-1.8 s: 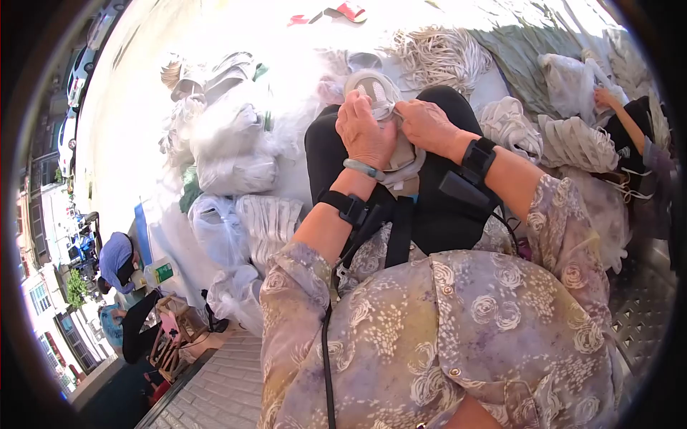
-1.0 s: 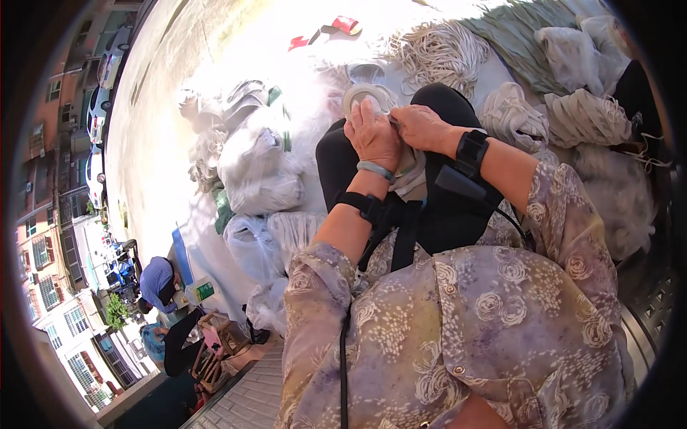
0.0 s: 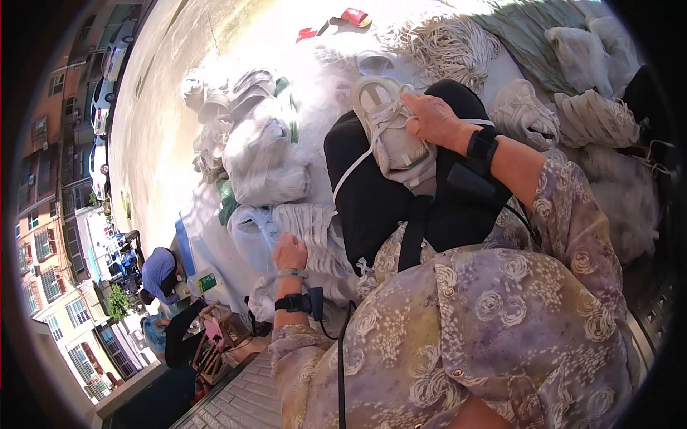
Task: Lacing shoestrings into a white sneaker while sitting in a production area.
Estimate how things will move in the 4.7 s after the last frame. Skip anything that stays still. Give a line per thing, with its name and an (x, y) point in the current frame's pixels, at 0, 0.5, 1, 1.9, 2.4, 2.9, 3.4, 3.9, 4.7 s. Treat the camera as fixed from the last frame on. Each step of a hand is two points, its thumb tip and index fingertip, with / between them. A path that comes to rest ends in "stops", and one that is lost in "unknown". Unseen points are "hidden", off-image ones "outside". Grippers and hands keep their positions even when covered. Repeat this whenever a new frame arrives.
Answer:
left hand: (299, 243)/(295, 243) (393, 147)/(376, 140) (390, 150)/(377, 145) (386, 146)/(381, 148) (381, 146)/(379, 144) (376, 138)/(377, 134) (383, 128)/(375, 135) (373, 143)/(369, 149) (354, 219)/(349, 220)
right hand: (412, 120)/(401, 98) (408, 121)/(398, 97) (399, 132)/(391, 99) (401, 110)/(399, 109) (394, 112)/(390, 109) (401, 113)/(405, 110) stops

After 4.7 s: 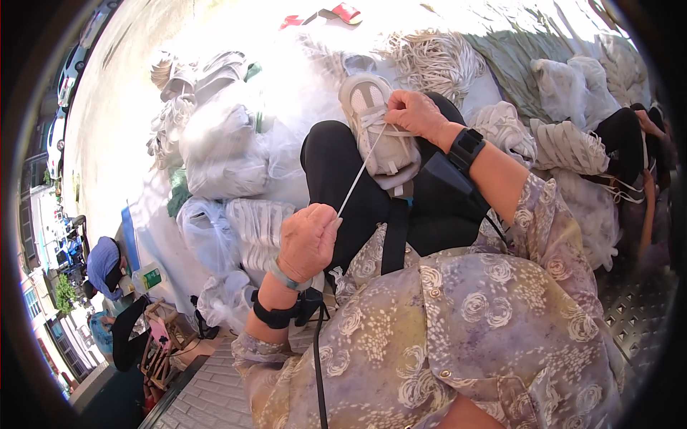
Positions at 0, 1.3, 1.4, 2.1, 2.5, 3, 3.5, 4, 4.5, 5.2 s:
white shoelace: (378, 129) (369, 123) stops
left hand: (337, 221)/(331, 222) (280, 211)/(279, 213) (281, 209)/(280, 211) (221, 234)/(220, 234) (162, 290)/(162, 293) (322, 187)/(322, 204) (339, 122)/(346, 127) (378, 132)/(375, 126) (374, 126)/(372, 122) (328, 123)/(331, 137)
right hand: (388, 118)/(394, 116) (395, 133)/(402, 128) (395, 133)/(402, 127) (545, 108)/(541, 101) (631, 126)/(631, 116) (430, 146)/(432, 156) (390, 98)/(387, 103) (395, 112)/(395, 112) (394, 111)/(397, 109) (395, 113)/(404, 106)

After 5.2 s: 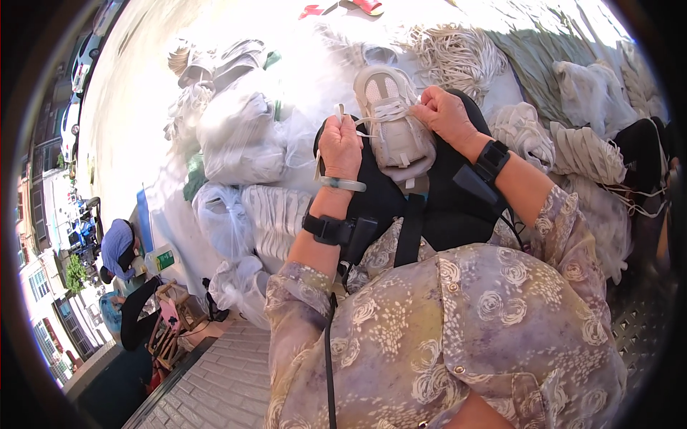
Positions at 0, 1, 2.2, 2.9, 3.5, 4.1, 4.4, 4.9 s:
left hand: (348, 115)/(351, 129) (364, 122)/(365, 128) (378, 142)/(371, 128) (375, 137)/(372, 119) (378, 135)/(369, 122) (385, 117)/(383, 110) (384, 117)/(382, 111) (376, 106)/(371, 100)
right hand: (416, 108)/(425, 101) (404, 122)/(404, 117) (392, 127)/(386, 119) (402, 128)/(396, 115) (557, 188)/(558, 183) (438, 142)/(433, 125) (432, 144)/(427, 131) (436, 144)/(437, 141)

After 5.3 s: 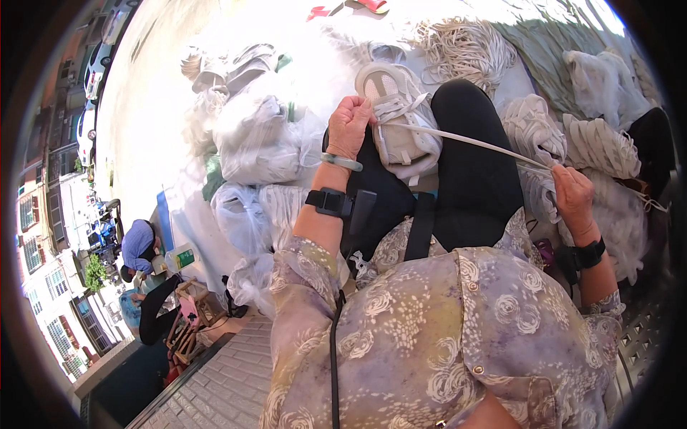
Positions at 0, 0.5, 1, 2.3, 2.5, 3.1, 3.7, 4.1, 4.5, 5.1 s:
white shoelace: (399, 118) (412, 114) (409, 107) (408, 110) (406, 111) (431, 126) (406, 112) stops
left hand: (368, 100)/(371, 101) (401, 121)/(398, 116) (407, 118)/(405, 114) (304, 195)/(300, 191) (384, 119)/(384, 114) (420, 107)/(415, 100) (317, 151)/(320, 137) (309, 208)/(302, 204) (390, 141)/(384, 128) (399, 136)/(388, 138)
right hand: (555, 177)/(554, 171) (444, 144)/(445, 117) (425, 126)/(426, 118) (429, 128)/(430, 115) (433, 120)/(425, 112) (437, 142)/(430, 131) (431, 107)/(426, 102) (433, 98)/(429, 90) (429, 101)/(424, 95) (412, 114)/(430, 119)

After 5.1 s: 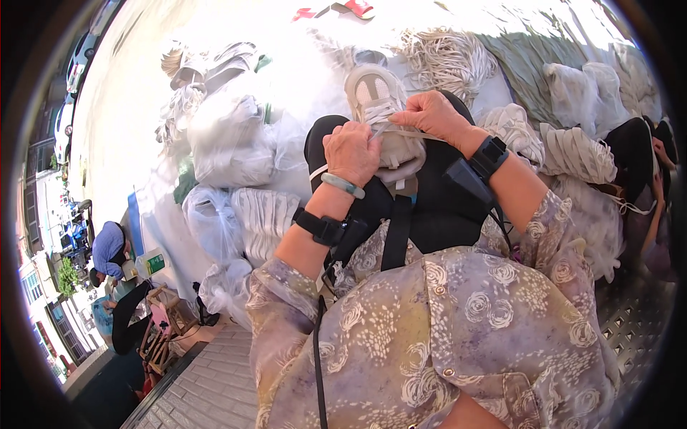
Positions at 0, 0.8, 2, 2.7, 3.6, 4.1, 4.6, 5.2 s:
left hand: (378, 140)/(367, 142) (337, 167)/(329, 175) (286, 197)/(284, 189) (208, 251)/(213, 258) (362, 116)/(364, 128) (365, 131)/(363, 136) (366, 133)/(364, 136) (356, 122)/(353, 120)
right hand: (393, 118)/(410, 124) (397, 118)/(402, 112) (492, 135)/(494, 128) (621, 150)/(621, 150) (417, 98)/(416, 108) (417, 107)/(422, 118) (414, 113)/(418, 116) (410, 138)/(424, 130)

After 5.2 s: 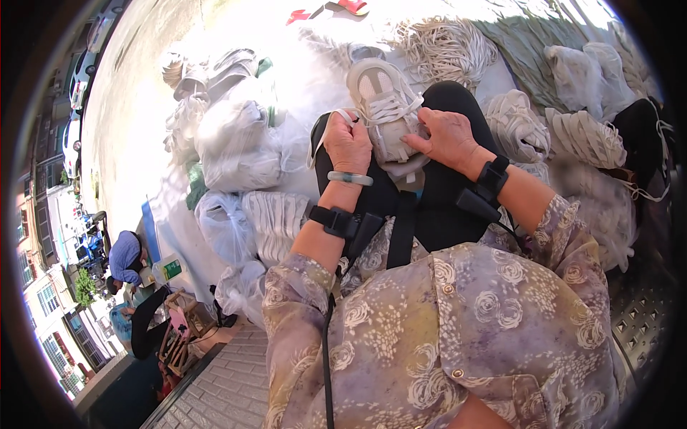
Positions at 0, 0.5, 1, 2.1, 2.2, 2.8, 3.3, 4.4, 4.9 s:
left hand: (356, 121)/(352, 119) (364, 116)/(355, 115) (388, 143)/(369, 120) (438, 125)/(431, 128) (434, 132)/(430, 135) (383, 131)/(381, 128) (377, 132)/(375, 127) (380, 135)/(378, 128) (377, 132)/(373, 130)
right hand: (410, 134)/(425, 124) (419, 117)/(427, 121) (399, 121)/(397, 120) (457, 132)/(454, 132) (453, 135)/(450, 135) (408, 132)/(404, 128) (411, 126)/(401, 119) stops

